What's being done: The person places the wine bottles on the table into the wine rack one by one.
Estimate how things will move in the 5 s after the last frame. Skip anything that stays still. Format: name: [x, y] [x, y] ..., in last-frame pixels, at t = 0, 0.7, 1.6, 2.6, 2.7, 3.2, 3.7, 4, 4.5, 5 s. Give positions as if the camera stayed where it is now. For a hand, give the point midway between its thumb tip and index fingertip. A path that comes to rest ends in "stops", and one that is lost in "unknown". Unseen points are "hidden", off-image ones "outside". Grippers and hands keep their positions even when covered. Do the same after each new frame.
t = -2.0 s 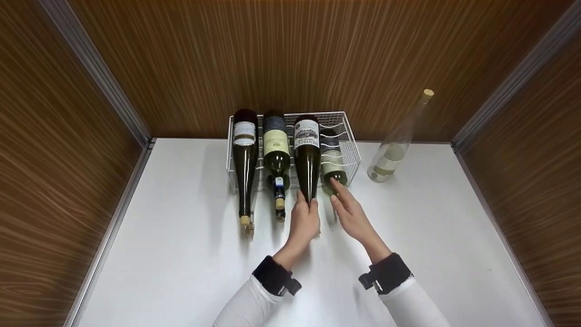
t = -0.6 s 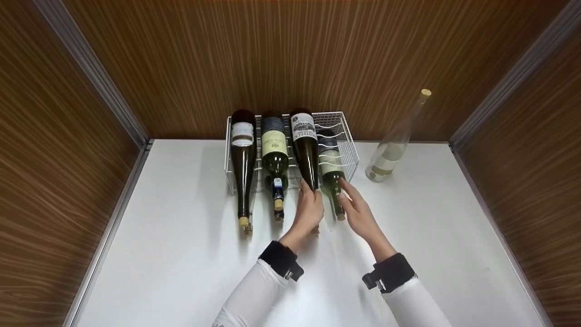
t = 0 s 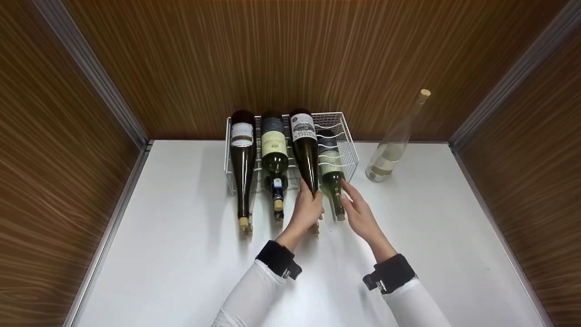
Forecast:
clear wine bottle with yellow and white label: [393, 145] [393, 145] [393, 145] [393, 145] [393, 145] [393, 145] [393, 145] [394, 144] [394, 148] [394, 158]
left hand: [315, 180] [316, 180] [325, 192] [358, 207] [359, 208] [359, 212] [360, 210] [362, 206] [359, 203] [358, 203]
right hand: [347, 185] [353, 185] [368, 185] [409, 158] [410, 154] [410, 137] [409, 132] [411, 128] [405, 134] [402, 146]

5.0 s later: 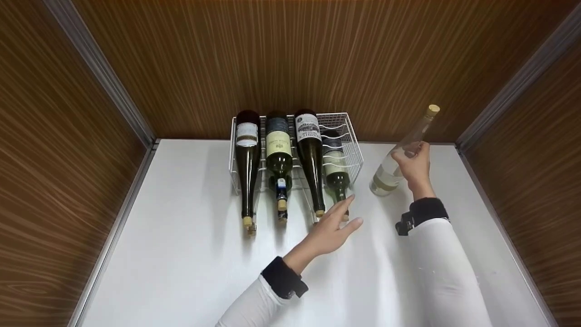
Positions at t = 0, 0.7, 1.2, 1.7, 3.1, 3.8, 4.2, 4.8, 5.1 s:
clear wine bottle with yellow and white label: [399, 159] [390, 176] [382, 180] [383, 186] [373, 166] [363, 165] [352, 163] [341, 161] [340, 160]
left hand: [362, 203] [350, 187] [345, 184] [344, 185] [355, 207] [353, 210] [351, 205] [351, 202] [351, 196]
right hand: [407, 147] [389, 166] [379, 174] [369, 190] [358, 187] [361, 178] [366, 172] [358, 174] [357, 173]

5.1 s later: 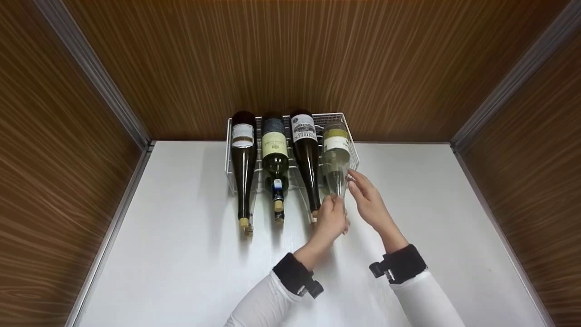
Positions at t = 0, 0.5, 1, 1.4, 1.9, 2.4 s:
clear wine bottle with yellow and white label: [336, 160] [338, 157] [341, 156] [340, 151] stops
left hand: [347, 196] [352, 192] [358, 188] [360, 192] [356, 190] [355, 190]
right hand: [353, 173] [363, 171] [375, 174] stops

